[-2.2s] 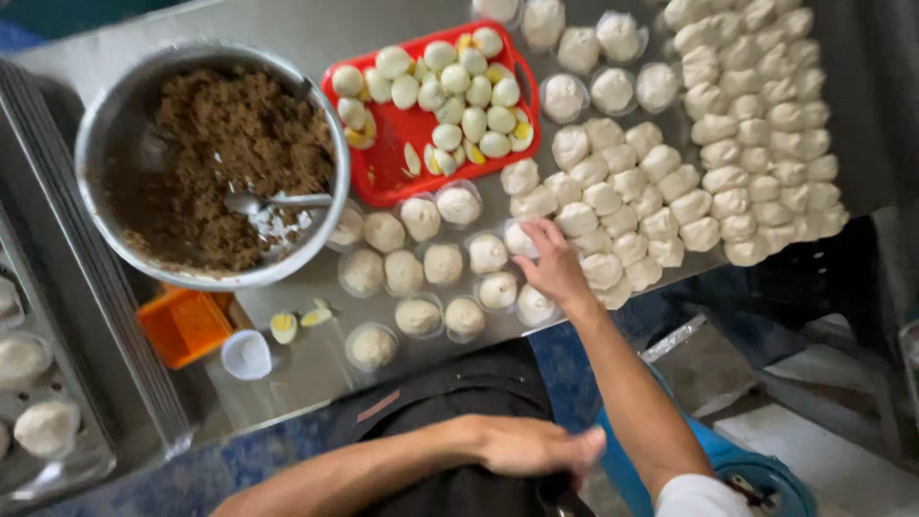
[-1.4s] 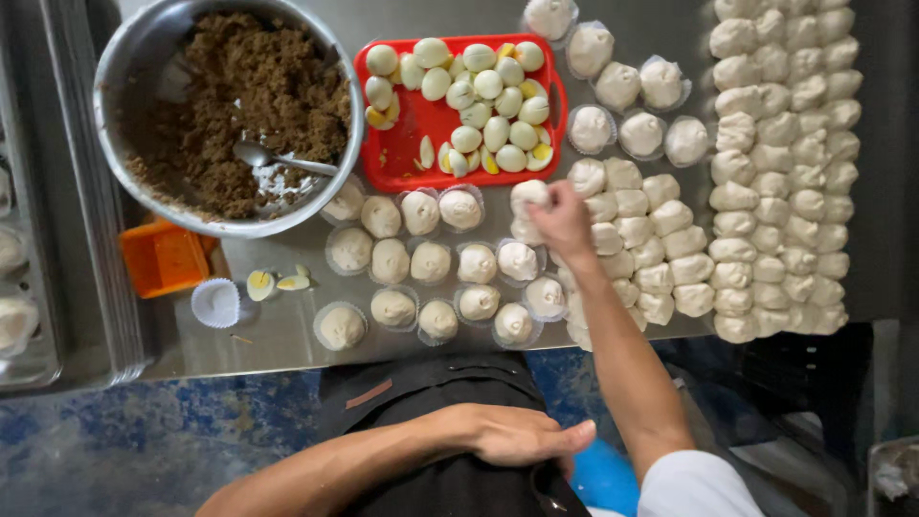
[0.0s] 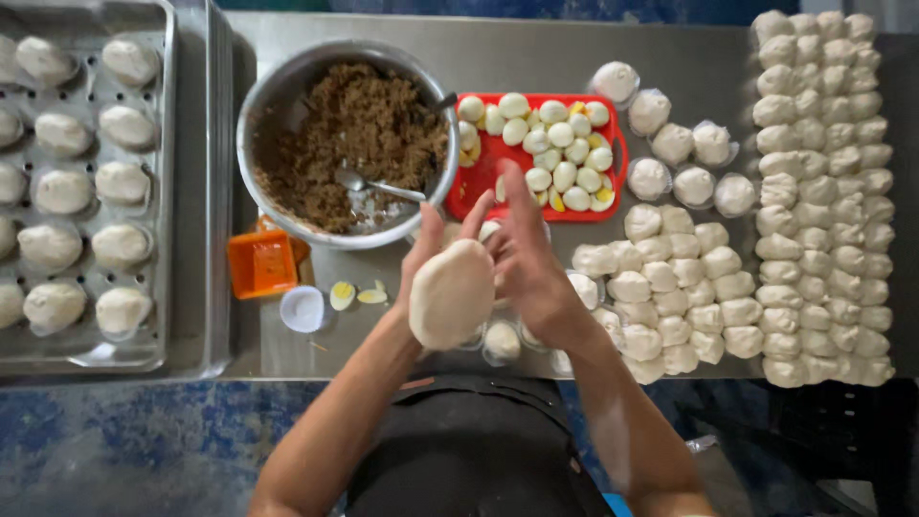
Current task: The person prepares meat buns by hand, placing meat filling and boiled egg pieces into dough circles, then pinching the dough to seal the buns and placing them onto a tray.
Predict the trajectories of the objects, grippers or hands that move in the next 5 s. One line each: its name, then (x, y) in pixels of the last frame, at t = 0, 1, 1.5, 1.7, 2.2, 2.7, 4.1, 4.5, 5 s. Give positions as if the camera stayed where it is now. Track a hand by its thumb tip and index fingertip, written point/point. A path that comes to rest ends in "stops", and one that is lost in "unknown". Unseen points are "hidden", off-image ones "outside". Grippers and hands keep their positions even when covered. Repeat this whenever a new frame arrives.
white bun dough piece: (451, 293) (349, 295) (298, 248) (300, 247) (358, 187) (275, 214) (297, 260) (315, 282) (365, 300)
metal spoon: (376, 185) (388, 182) (347, 210) (352, 214) (341, 179) (376, 183) (348, 198) stops
boiled egg piece: (342, 294) (342, 294) (342, 294) (342, 294) (342, 294) (342, 294) (342, 294) (369, 300) (362, 293)
left hand: (426, 211)/(495, 201) (340, 292)/(367, 287) (293, 243)/(309, 238) (297, 242)/(313, 238) (330, 181)/(355, 173) (257, 205)/(275, 196) (283, 257)/(296, 242) (307, 276)/(318, 265) (360, 291)/(375, 283)
right hand: (469, 273)/(485, 199) (418, 186)/(421, 184) (367, 213)/(368, 212) (372, 221)/(375, 220) (387, 214)/(377, 190) (406, 203)/(400, 196) (387, 296)/(389, 284) (383, 306)/(391, 295) (384, 309)/(386, 276)

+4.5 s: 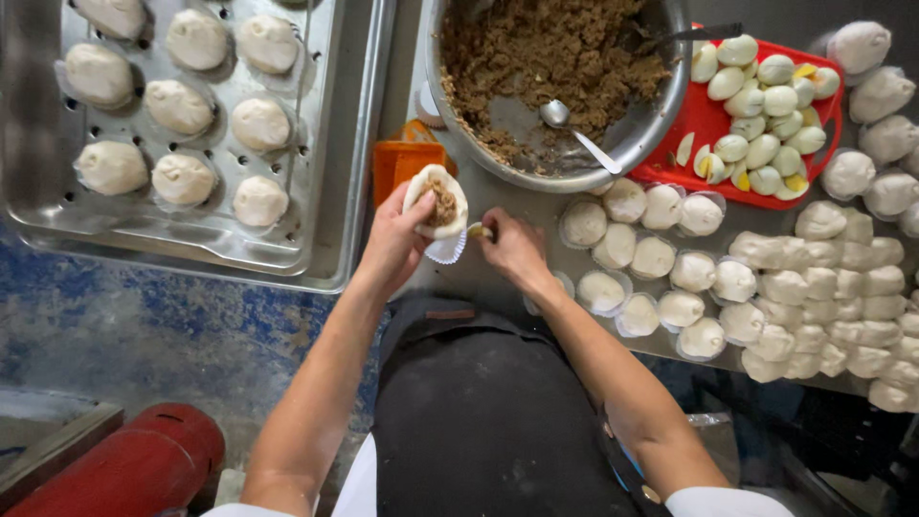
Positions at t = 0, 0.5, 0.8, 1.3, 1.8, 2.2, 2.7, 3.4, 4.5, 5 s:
white bun dough piece: (437, 203) (478, 231) (488, 232) (479, 227) (477, 236) (493, 228) (519, 255) (537, 252) (546, 233) (540, 251)
boiled egg piece: (478, 230) (508, 233) (500, 229) (482, 224) (473, 233) (491, 226) (513, 239) (543, 257) hidden hidden
left hand: (429, 194)/(437, 180) (476, 220)/(486, 211) (494, 228)/(499, 212) (492, 224)/(490, 204) (481, 232)/(492, 201) (496, 235)/(497, 195) (524, 254)/(540, 224) (515, 251)/(532, 215) (514, 221)/(530, 174) (514, 254)/(545, 229)
right hand: (478, 234)/(486, 223) (506, 248)/(510, 209) (512, 240)/(511, 209) (501, 252)/(500, 228) (515, 227)/(514, 212) (525, 246)/(537, 229) (535, 264)/(552, 226) (550, 265)/(564, 250) (536, 258)/(547, 242) (553, 272)/(563, 240)

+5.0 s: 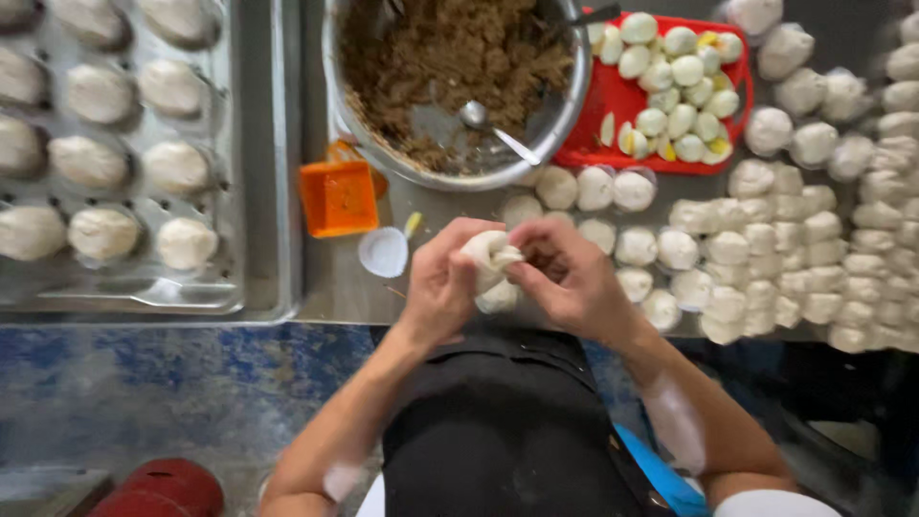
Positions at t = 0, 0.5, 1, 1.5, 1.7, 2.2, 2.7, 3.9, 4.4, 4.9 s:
white bun dough piece: (488, 256) (484, 260) (476, 273) (457, 316) (397, 284) (366, 283) (509, 249) (692, 207) stops
white bun dough piece: (692, 215) (692, 215) (692, 215) (692, 215) (692, 215) (692, 215) (692, 215) (765, 225) (604, 313) (482, 311)
white paper liner stack: (383, 251) (383, 251) (383, 251) (383, 251) (383, 251) (368, 267) (355, 281) (390, 273) stops
left hand: (465, 263)/(499, 237) (467, 253)/(492, 234) (478, 258)/(491, 246) (451, 294)/(450, 268) (362, 294)/(374, 278) (335, 272)/(376, 261) (315, 277)/(312, 265) (312, 295)/(328, 284) (491, 208)/(562, 169) (446, 227)/(494, 191)
right hand: (511, 276)/(516, 244) (510, 268)/(515, 250) (495, 277)/(494, 259) (475, 326)/(457, 284) (429, 290)/(409, 266) (379, 298)/(365, 270) (505, 268)/(519, 225) (772, 238)/(787, 229) (665, 295)/(662, 203) (498, 289)/(514, 184)

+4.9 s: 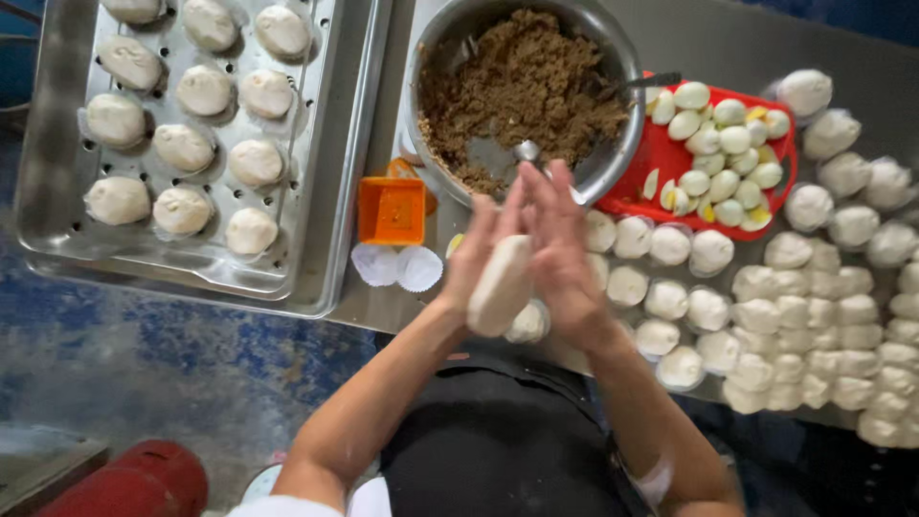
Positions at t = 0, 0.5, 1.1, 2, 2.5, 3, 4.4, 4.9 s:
white bun dough piece: (500, 284) (458, 311) (429, 237) (417, 214) (414, 196) (416, 194) (492, 130) (480, 155)
metal spoon: (533, 158) (533, 158) (588, 159) (507, 166) (484, 173) (482, 171) (520, 141) (542, 141)
left hand: (477, 219)/(523, 196) (465, 323)/(467, 321) (425, 228)/(433, 217) (404, 205)/(418, 200) (402, 192)/(415, 184) (407, 190)/(420, 181) (475, 124)/(492, 111) (486, 144)/(484, 131)
right hand: (516, 266)/(541, 179) (509, 230)/(496, 223) (604, 172)/(604, 171) (525, 172)/(522, 175) (497, 177)/(492, 183) (505, 176)/(495, 183) (537, 184)/(534, 159) (560, 191)/(556, 161)

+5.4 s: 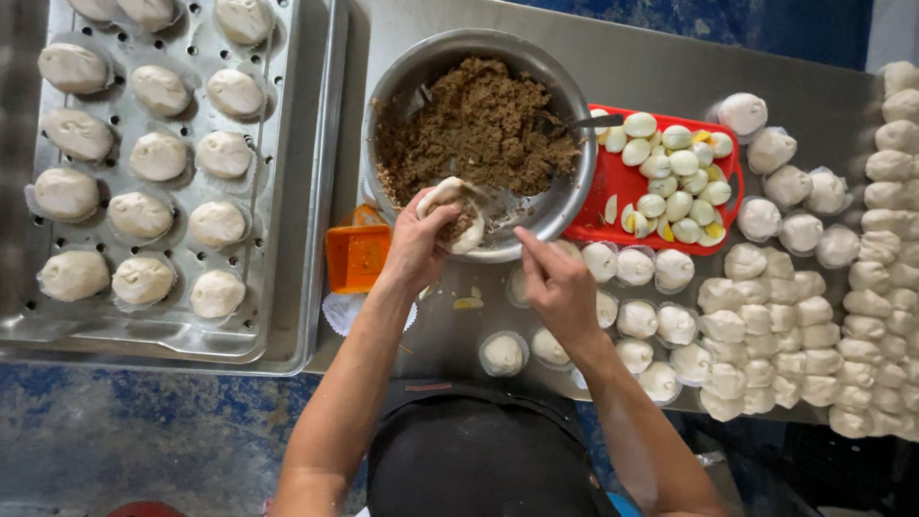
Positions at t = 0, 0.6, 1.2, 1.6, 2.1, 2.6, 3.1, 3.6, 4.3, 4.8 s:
white bun dough piece: (452, 215) (444, 216) (445, 276) (420, 227) (395, 272) (422, 275) (465, 168) (483, 233) (480, 276) (489, 280)
metal spoon: (504, 218) (536, 204) (541, 368) (493, 212) (536, 201) stops
boiled egg wedge: (468, 303) (468, 303) (468, 303) (468, 303) (468, 303) (486, 288) (492, 312) (532, 252) (481, 276) (489, 290)
left hand: (454, 207)/(453, 189) (451, 216)/(445, 193) (454, 272)/(457, 241) (428, 222)/(424, 198) (396, 265)/(397, 245) (405, 274)/(420, 252) (469, 170)/(469, 143) (467, 220)/(484, 205) (478, 272)/(488, 239) (494, 291)/(494, 244)
right hand: (527, 255)/(522, 230) (558, 234)/(553, 211) (692, 208)/(671, 167) (527, 244)/(520, 222) (476, 307)/(471, 286) (482, 294)/(488, 283) (487, 310)/(491, 298) (525, 267)/(529, 248) (506, 268)/(506, 254) (520, 293)/(526, 259)

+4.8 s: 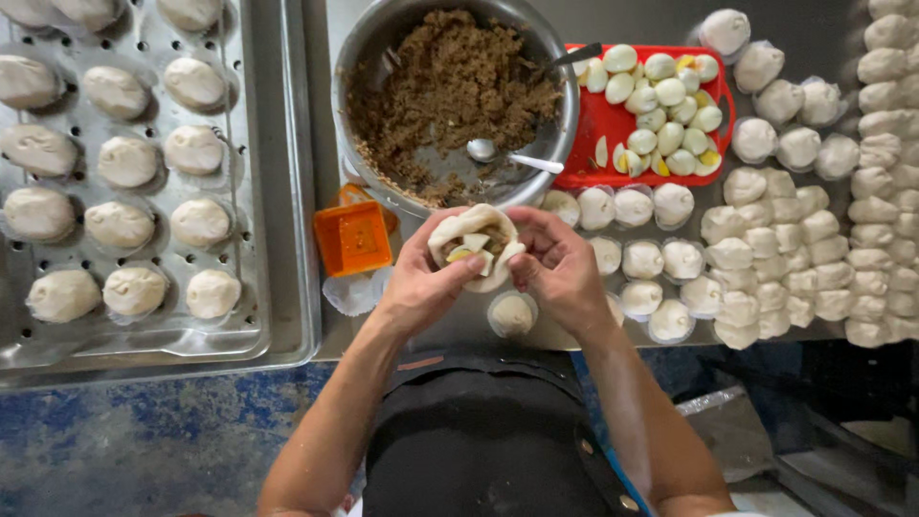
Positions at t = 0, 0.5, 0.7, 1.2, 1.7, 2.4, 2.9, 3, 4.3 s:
white bun dough piece: (475, 247) (483, 260) (485, 256) (482, 247) (480, 254) (490, 286) (486, 288) (488, 260) (492, 280)
left hand: (481, 257)/(476, 212) (493, 270)/(500, 231) (490, 269)/(497, 231) (458, 242)/(476, 212) (468, 257)/(473, 209) (458, 311)/(499, 249) (460, 259)/(524, 238) (451, 238)/(502, 213) (476, 266)/(494, 251)
right hand: (508, 256)/(510, 222) (508, 267)/(517, 249) (498, 281)/(503, 249) (499, 265)/(519, 235) (486, 274)/(498, 246) (524, 288)/(532, 255) (506, 298)/(511, 275) (511, 268)/(518, 245) (500, 317)/(506, 243)

